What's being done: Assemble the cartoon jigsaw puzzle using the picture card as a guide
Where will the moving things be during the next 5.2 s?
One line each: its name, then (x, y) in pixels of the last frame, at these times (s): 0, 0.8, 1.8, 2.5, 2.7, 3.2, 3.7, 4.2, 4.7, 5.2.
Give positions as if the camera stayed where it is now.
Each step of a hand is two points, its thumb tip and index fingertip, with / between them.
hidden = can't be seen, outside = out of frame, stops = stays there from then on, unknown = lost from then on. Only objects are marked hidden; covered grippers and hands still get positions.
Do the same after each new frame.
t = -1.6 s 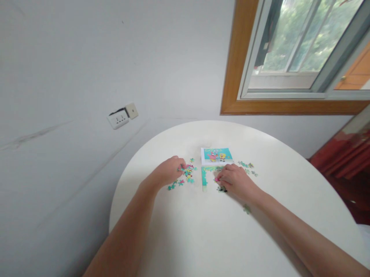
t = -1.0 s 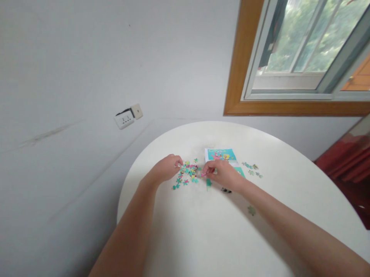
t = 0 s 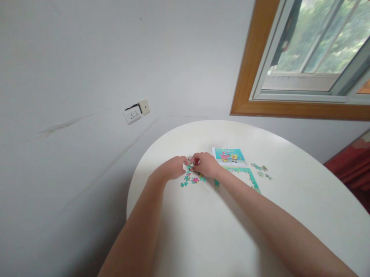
pink patterned puzzle piece: hidden hidden hidden hidden hidden (192, 156) (193, 155) (182, 160) (185, 161) (190, 158)
left hand: (182, 170)/(187, 166) (183, 175)/(188, 171) (181, 162)/(187, 158) (184, 160)/(187, 155) (187, 159)/(188, 157) (191, 155)/(191, 158) (188, 152)/(190, 156) (182, 161)/(183, 158) (185, 163)/(186, 160) (189, 157)/(191, 157)
right hand: (193, 169)/(192, 164) (200, 174)/(196, 175) (201, 159)/(197, 157) (200, 163)/(197, 160) (200, 162)/(198, 161) (200, 154)/(199, 156) (201, 154)/(200, 159) (198, 154)/(197, 156) stops

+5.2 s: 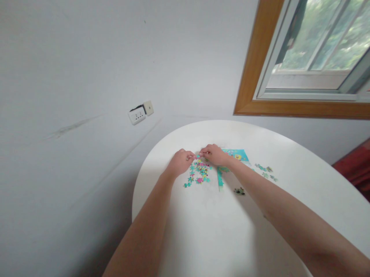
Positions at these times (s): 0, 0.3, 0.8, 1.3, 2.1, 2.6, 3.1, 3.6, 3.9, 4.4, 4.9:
pink puzzle piece: (199, 180) (199, 180) (199, 180) (199, 180) (199, 180) (199, 180) (199, 180) (199, 180) (199, 180) (200, 180) (213, 171)
pink patterned puzzle piece: (194, 158) (195, 158) (196, 160) (200, 157) (204, 160) (204, 161) (205, 161) (203, 158) (197, 164) hidden hidden
pink and teal puzzle piece: hidden (206, 157) (208, 163) (209, 159) (209, 160) (208, 160) (208, 161) (208, 161) (206, 165) hidden hidden
left hand: (193, 157)/(195, 157) (195, 158)/(195, 159) (196, 158)/(196, 161) (200, 157)/(199, 160) (204, 159)/(204, 163) (203, 159)/(203, 163) (206, 161)/(205, 165) (203, 158)/(202, 162) (196, 164)/(195, 167) (191, 168)/(190, 169) (196, 161)/(197, 164)
right hand: (201, 154)/(201, 156) (207, 158)/(205, 159) (209, 166)/(208, 165) (211, 161)/(209, 160) (212, 165)/(211, 158) (212, 165)/(208, 158) (210, 167)/(207, 157) (212, 168)/(206, 160) (210, 168)/(206, 167) (203, 183)/(200, 179) (211, 174)/(212, 175)

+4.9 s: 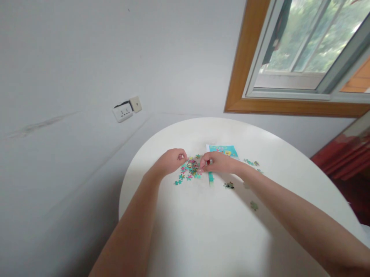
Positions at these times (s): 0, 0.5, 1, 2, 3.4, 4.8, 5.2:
pink puzzle piece: (203, 168) (214, 166) (194, 163) hidden hidden hidden hidden
left hand: (186, 159)/(187, 162) (210, 166)/(209, 170) (193, 162)/(190, 166) (183, 159)/(185, 163) (222, 166)/(225, 166) stops
right hand: (201, 172)/(202, 172) (216, 163)/(215, 167) (249, 159)/(245, 162) (186, 176)/(182, 177) (256, 168)/(253, 166) (260, 155)/(257, 155) (249, 160)/(247, 159)

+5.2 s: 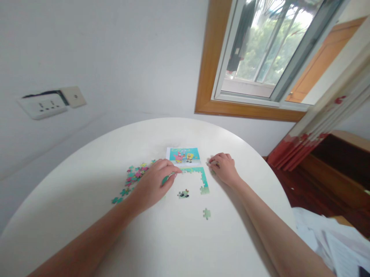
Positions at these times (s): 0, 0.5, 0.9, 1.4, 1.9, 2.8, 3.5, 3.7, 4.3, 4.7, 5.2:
pale green patterned puzzle piece: (209, 162) (190, 168) (186, 178) (185, 180) (183, 175) (186, 176) (186, 174) (186, 174) (185, 183) (183, 183) (221, 160)
right hand: (210, 164)/(210, 163) (197, 170)/(195, 170) (190, 178)/(187, 175) (189, 181)/(188, 178) (186, 178)/(186, 175) (190, 178)/(189, 177) (190, 177)/(189, 175) (190, 177)/(189, 175) (190, 184)/(186, 181) (189, 184)/(186, 184) (225, 162)/(224, 162)

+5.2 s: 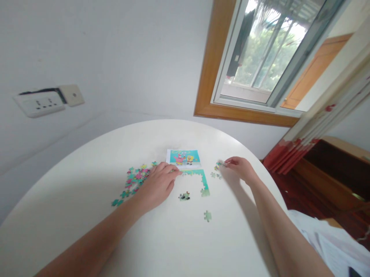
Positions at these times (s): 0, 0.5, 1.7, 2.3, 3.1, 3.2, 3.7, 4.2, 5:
teal puzzle piece: hidden hidden (186, 181) (182, 178) (182, 179) (181, 179) (182, 181) (182, 184) (224, 158)
left hand: (172, 179)/(182, 175) (173, 177)/(183, 173) (173, 180)/(183, 175) (172, 180)/(184, 176) (173, 180)/(182, 178) (173, 180)/(182, 179) (173, 181)/(183, 181) (173, 178)/(181, 173) (168, 174)/(178, 166)
right hand: (225, 164)/(224, 165) (223, 164)/(221, 163) (195, 182)/(190, 178) (187, 179)/(186, 177) (189, 179)/(187, 177) (190, 179)/(187, 179) (189, 182)/(187, 182) (188, 183)/(187, 182) (226, 160)/(225, 160)

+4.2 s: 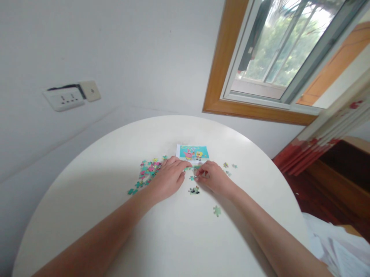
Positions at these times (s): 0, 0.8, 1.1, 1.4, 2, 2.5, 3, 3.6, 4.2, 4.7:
teal puzzle piece: (193, 178) (235, 155) (230, 157) hidden hidden hidden hidden (229, 160) stops
yellow and pink puzzle piece: hidden hidden hidden hidden (228, 163) (228, 165) (223, 164) (195, 180) (186, 186) (188, 189)
left hand: (183, 172)/(191, 167) (179, 168)/(188, 161) (179, 167)/(186, 161) (179, 167)/(186, 161) (179, 168)/(187, 162) (180, 169)/(187, 162) (182, 169)/(190, 164) (195, 180)/(193, 179) (186, 183)/(184, 186) (187, 186)/(186, 189)
right hand: (198, 178)/(196, 176) (236, 156)/(235, 157) (235, 159)/(232, 158) (231, 162)/(229, 159) (228, 166)/(227, 162) (229, 167)/(229, 164) (223, 164)/(223, 164) (197, 177)/(195, 178) (199, 192)/(194, 187) (198, 194)/(194, 190)

